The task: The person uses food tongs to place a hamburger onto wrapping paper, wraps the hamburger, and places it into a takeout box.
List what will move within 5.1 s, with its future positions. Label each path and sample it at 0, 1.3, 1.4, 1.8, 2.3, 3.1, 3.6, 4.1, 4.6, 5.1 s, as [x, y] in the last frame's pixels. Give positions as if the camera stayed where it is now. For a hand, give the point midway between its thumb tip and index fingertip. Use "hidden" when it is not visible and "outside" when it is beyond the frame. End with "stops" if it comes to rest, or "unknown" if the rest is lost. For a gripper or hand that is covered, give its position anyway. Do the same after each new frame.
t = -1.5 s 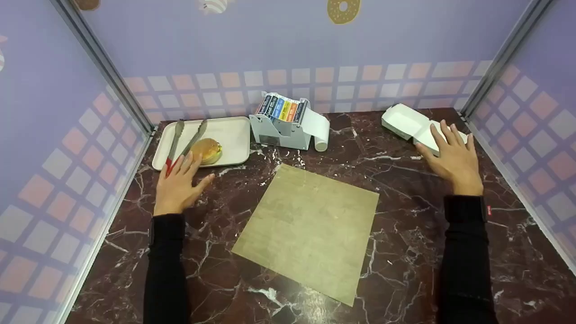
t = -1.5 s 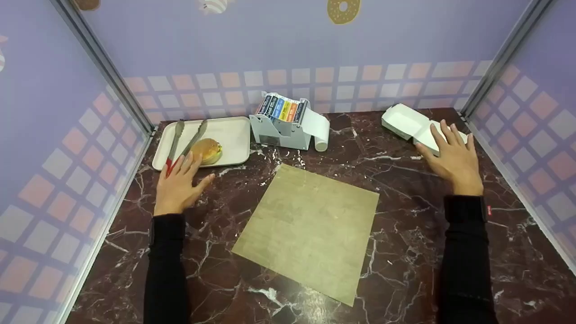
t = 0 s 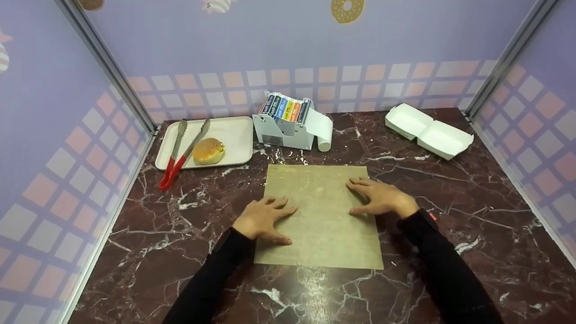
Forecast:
metal tongs with red handles: [182, 152] [182, 152] [182, 152] [182, 152] [182, 151] [181, 153] [181, 153] [163, 137] [209, 109] [304, 140]
left hand: [291, 220] [292, 221] [292, 221] [283, 206] [166, 165] [169, 176] [166, 175] [152, 164] [198, 148] [277, 175]

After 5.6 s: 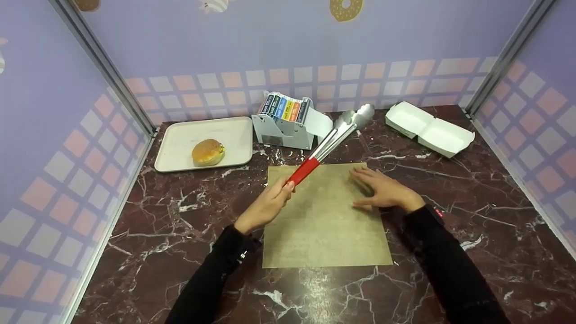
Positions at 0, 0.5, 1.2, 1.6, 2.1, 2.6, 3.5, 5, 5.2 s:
metal tongs with red handles: [322, 151] [336, 150] [348, 146] [347, 153] [347, 147] [310, 155] [241, 170] stops
left hand: [291, 185] [306, 195] [307, 197] [227, 182] [182, 174] [182, 173] [181, 176] stops
right hand: [348, 178] [320, 150] [341, 145] [343, 154] [344, 140] [305, 143] [230, 159] [231, 172] [232, 171]

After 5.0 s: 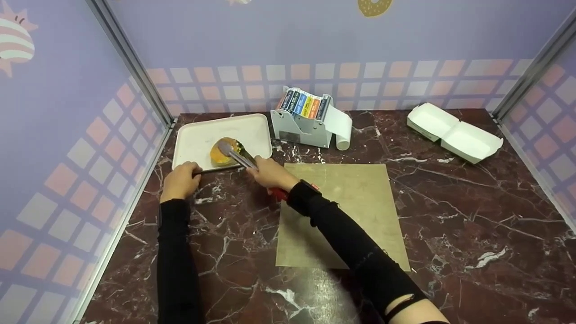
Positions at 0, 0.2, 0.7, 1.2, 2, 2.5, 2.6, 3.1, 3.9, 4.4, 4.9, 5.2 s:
metal tongs with red handles: [256, 168] [257, 169] [262, 169] [266, 168] [277, 164] [320, 172] [331, 175] [386, 188] [397, 217] [399, 220] [413, 206] [429, 164]
hamburger: [227, 152] [227, 153] [228, 153] [227, 152] [235, 143] [267, 149] [277, 152] [329, 158] [337, 194] stops
right hand: [248, 167] [248, 165] [254, 172] [256, 171] [268, 167] [310, 176] [323, 178] [376, 192] [389, 221] [389, 223] [399, 203] [415, 161]

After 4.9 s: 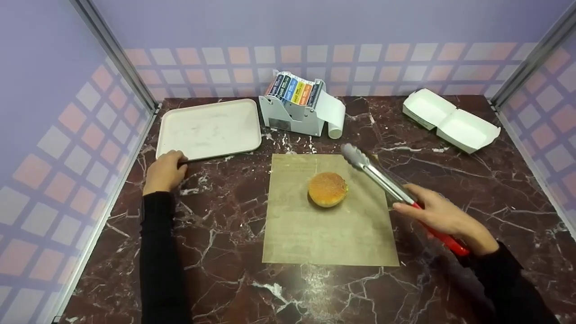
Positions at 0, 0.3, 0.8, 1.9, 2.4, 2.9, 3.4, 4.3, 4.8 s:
metal tongs with red handles: [405, 199] [424, 156] [459, 97] [352, 135] [344, 139] [252, 94] [171, 125] [172, 147] [171, 150]
left hand: [183, 160] [184, 160] [183, 160] [299, 155] [316, 173] [240, 132] [163, 150] [156, 165] [185, 133]
right hand: [391, 196] [408, 152] [445, 96] [338, 124] [323, 140] [344, 142] [352, 175] [353, 176] [350, 170]

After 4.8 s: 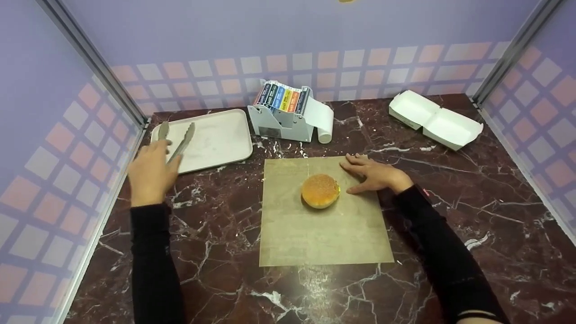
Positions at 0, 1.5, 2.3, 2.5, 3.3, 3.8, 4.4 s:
brown wrapping paper: [321, 209] [322, 203] [327, 214] [327, 213] [326, 210] [318, 207] [312, 198]
left hand: [176, 147] [276, 152] [324, 192] [325, 197] [325, 200] [326, 198] [314, 193]

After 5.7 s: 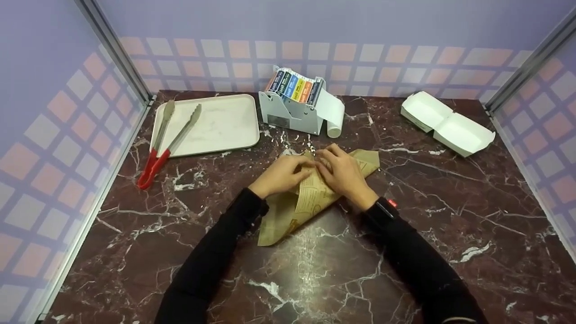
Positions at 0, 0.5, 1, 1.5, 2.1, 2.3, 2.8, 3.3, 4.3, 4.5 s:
left hand: [311, 167] [307, 168] [301, 166] [301, 169] [327, 176] stops
right hand: [313, 155] [316, 162] [312, 167] [310, 170] [315, 165] [315, 164] [319, 164] [371, 146] [345, 154] [342, 161]

